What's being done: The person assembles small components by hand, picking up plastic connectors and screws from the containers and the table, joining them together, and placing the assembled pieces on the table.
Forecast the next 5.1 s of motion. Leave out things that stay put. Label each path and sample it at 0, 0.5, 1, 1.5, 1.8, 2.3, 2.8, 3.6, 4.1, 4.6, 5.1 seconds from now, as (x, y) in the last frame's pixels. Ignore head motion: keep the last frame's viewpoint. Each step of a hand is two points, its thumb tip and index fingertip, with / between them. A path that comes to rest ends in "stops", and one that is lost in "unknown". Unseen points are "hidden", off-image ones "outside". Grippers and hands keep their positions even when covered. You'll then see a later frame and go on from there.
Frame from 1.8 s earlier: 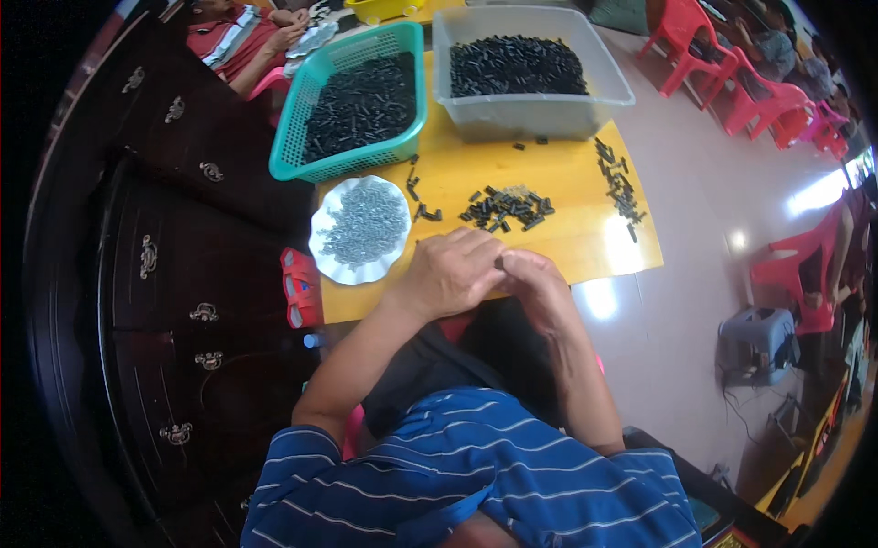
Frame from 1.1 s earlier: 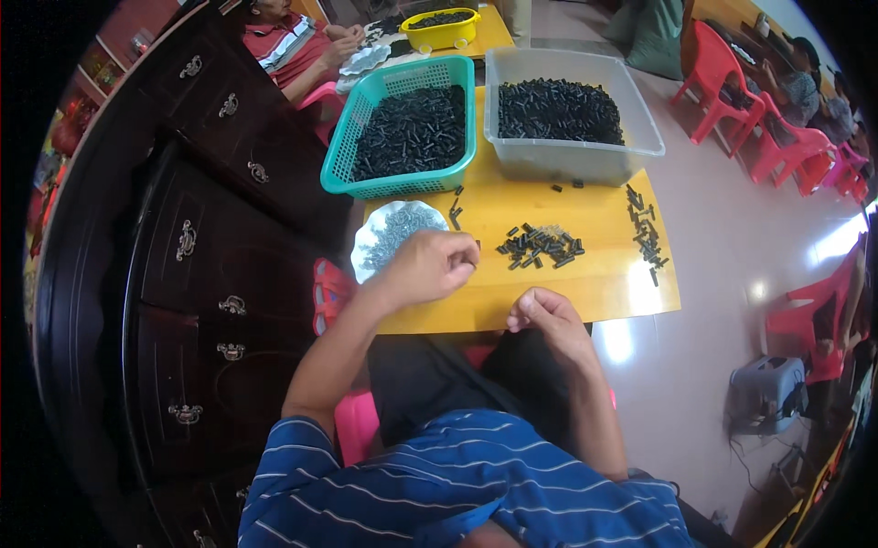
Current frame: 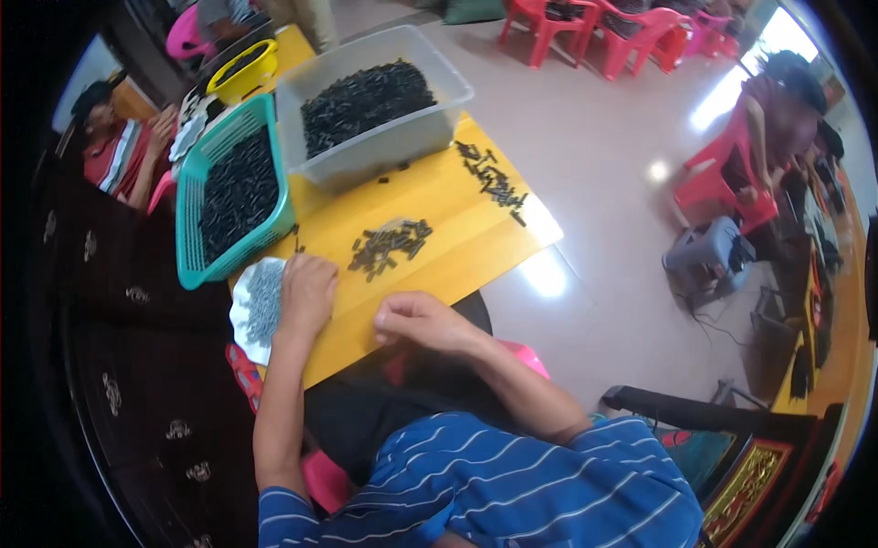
black plastic connector sleeve: hidden hidden hidden (439, 251) (436, 249) (420, 262) (443, 246) (460, 236) (466, 232) (443, 237) (438, 246)
left hand: (334, 277)/(334, 267) (396, 317)/(391, 278) (376, 285)/(372, 272) (386, 251)/(384, 246) (385, 253)/(383, 249) (400, 263)/(399, 256) (388, 258)/(388, 245) (420, 234)/(419, 230) (430, 228)/(425, 226) (411, 226)/(406, 227) (393, 252)/(394, 249)
right hand: (380, 312)/(383, 327) (398, 292)/(397, 295) (452, 235)/(442, 240) (447, 237)/(440, 243) (445, 239)/(435, 243) (429, 250)/(421, 257) (454, 236)/(443, 240) (473, 227)/(460, 230) (477, 225)/(463, 227) (456, 230)/(444, 236) (452, 236)/(440, 239)

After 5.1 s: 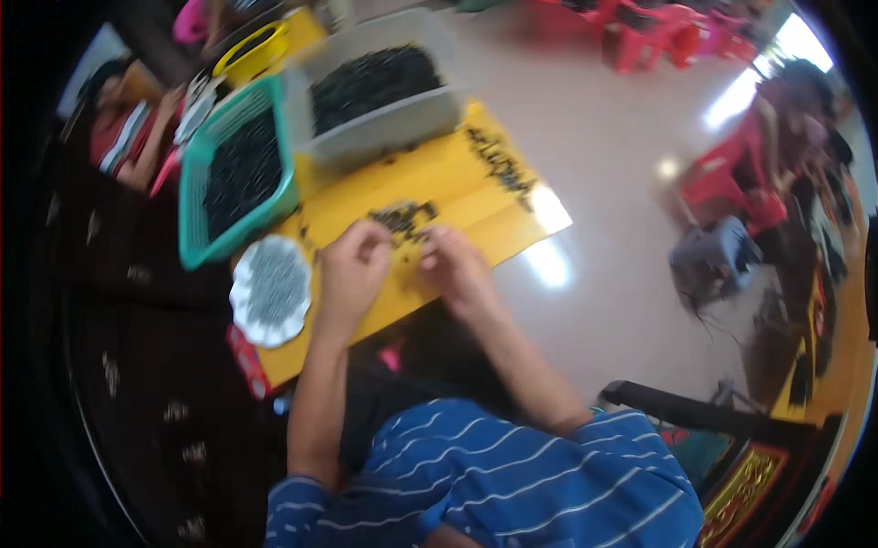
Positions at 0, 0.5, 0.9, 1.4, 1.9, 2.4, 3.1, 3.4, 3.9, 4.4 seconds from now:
black plastic connector sleeve: (425, 236) (468, 213) (450, 220) (416, 240) (407, 248) (380, 284) (377, 287) (380, 276) stops
small black connector insert: hidden hidden (374, 303) (373, 298) (372, 293) (370, 287) (373, 288) (373, 273) (377, 274) hidden
left hand: (380, 242)/(381, 239) (372, 293)/(369, 276) (358, 299)/(356, 281) (369, 302)/(365, 296) (357, 300)/(360, 292) (360, 289)/(358, 279) (366, 284)/(365, 279) (376, 289)/(364, 255) (384, 283)/(375, 256) (384, 284)/(379, 265)
right hand: (439, 225)/(427, 228) (481, 207)/(470, 210) (462, 212)/(450, 215) (423, 236)/(418, 231) (412, 244)/(407, 241) (388, 271)/(383, 278) (381, 278)/(380, 282) (391, 267)/(384, 274) stops

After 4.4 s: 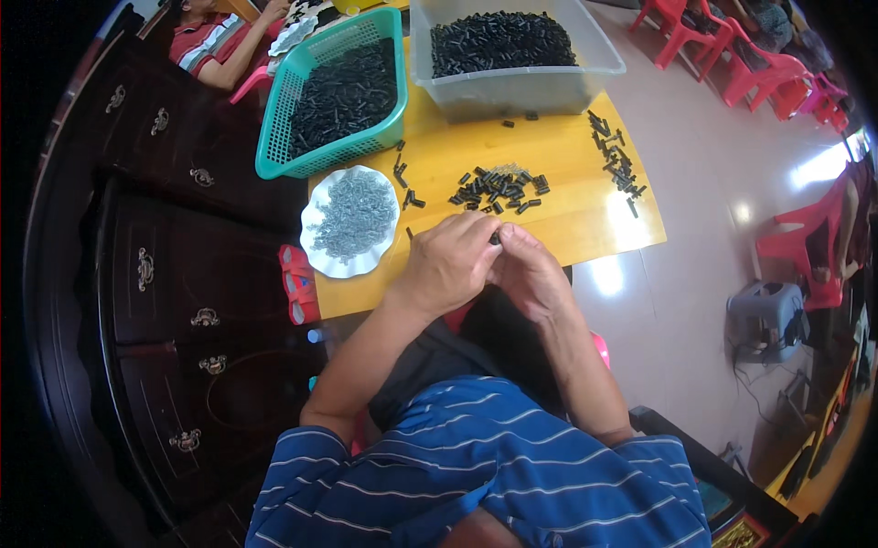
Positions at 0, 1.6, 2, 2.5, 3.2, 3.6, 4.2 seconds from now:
left hand: (492, 242)/(494, 221) (425, 156)/(424, 149) (480, 158)/(480, 155) (479, 162)/(476, 158) (479, 164)/(470, 163) (452, 205)/(449, 201) (462, 246)/(457, 236)
right hand: (510, 224)/(496, 234) (485, 237)/(479, 254) (488, 237)/(479, 252) unknown

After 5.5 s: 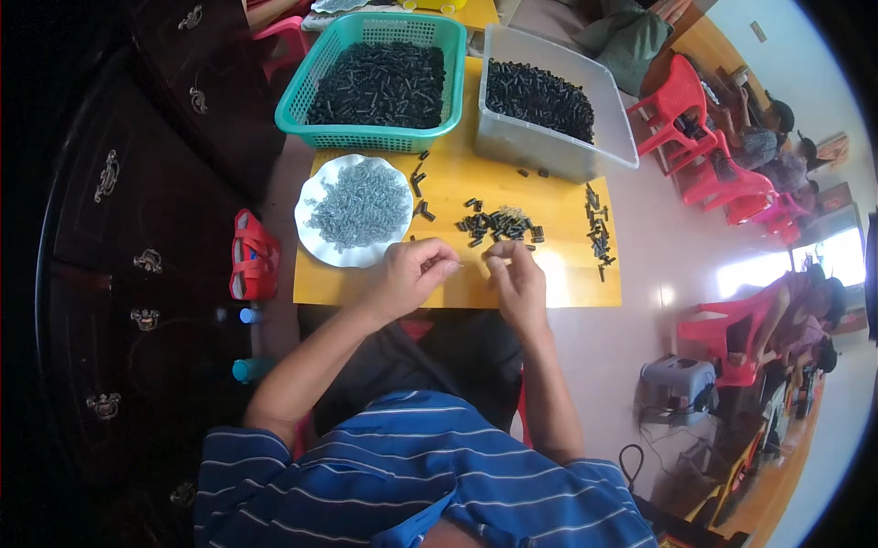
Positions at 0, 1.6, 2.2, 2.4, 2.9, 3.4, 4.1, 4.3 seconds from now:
left hand: (453, 261)/(450, 257) (475, 268)/(473, 261) (471, 264)/(473, 257) (478, 268)/(482, 258) (458, 225)/(461, 218) (453, 224)/(453, 220) (465, 254)/(470, 240) (468, 260)/(475, 245)
right hand: (489, 259)/(493, 254) (499, 265)/(492, 263) (492, 266)/(486, 268) (497, 266)/(491, 268) (509, 260)/(501, 261) (507, 260)/(501, 260) (498, 264)/(491, 263) (496, 265)/(489, 266)

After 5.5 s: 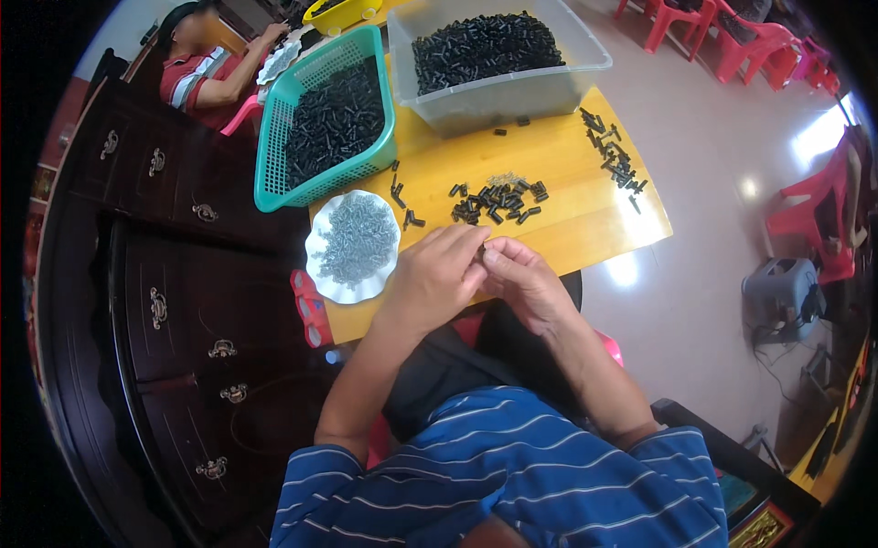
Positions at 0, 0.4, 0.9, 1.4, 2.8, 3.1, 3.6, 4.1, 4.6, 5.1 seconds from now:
left hand: (483, 259)/(486, 225) (488, 255)/(484, 238) (490, 263)/(492, 235) (441, 287)/(445, 287) (427, 130)/(415, 107) (424, 128)/(425, 115) (420, 166)/(419, 162) (460, 179)/(457, 169) (470, 177)/(467, 174) (447, 160)/(453, 151)
right hand: (493, 247)/(482, 252) (503, 242)/(485, 248) (496, 249)/(484, 254) (487, 254)/(481, 258) (477, 266)/(472, 264) stops

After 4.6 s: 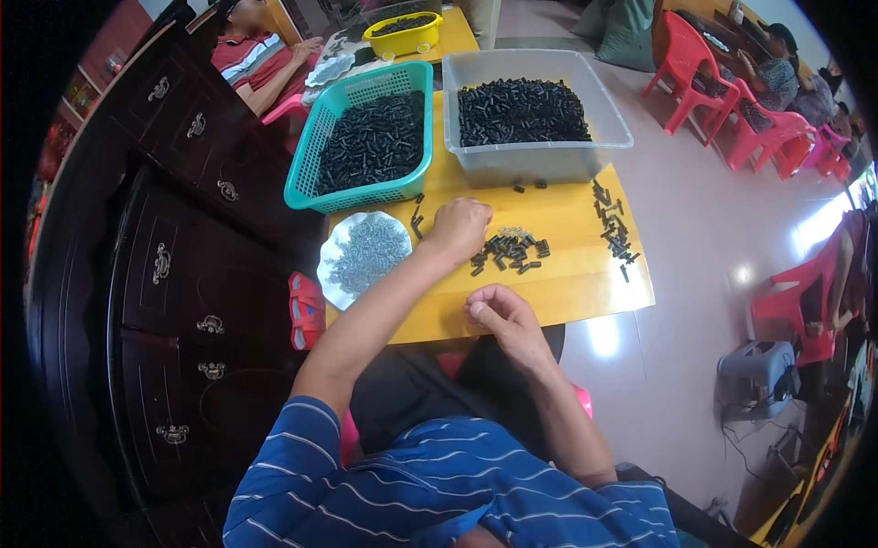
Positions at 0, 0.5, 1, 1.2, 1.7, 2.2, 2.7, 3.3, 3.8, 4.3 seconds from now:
black plastic connector sleeve: hidden hidden hidden hidden hidden hidden hidden hidden (488, 252) (496, 277)
left hand: (483, 223)/(481, 220) (467, 203)/(474, 197) (426, 281)/(429, 275) (418, 278)/(420, 273) (411, 272)/(413, 269) (413, 273)/(414, 269) (414, 274)/(416, 270) (416, 277)/(418, 273) (432, 284)/(436, 282) (472, 280)/(476, 270)
right hand: (474, 302)/(470, 300) (476, 301)/(472, 299) (489, 291)/(491, 289) (479, 265)/(482, 261) (446, 215)/(442, 211) (453, 225)/(451, 220) (454, 201)/(453, 193) (534, 95)/(531, 75) (498, 254)/(492, 244) (507, 274)/(502, 266)

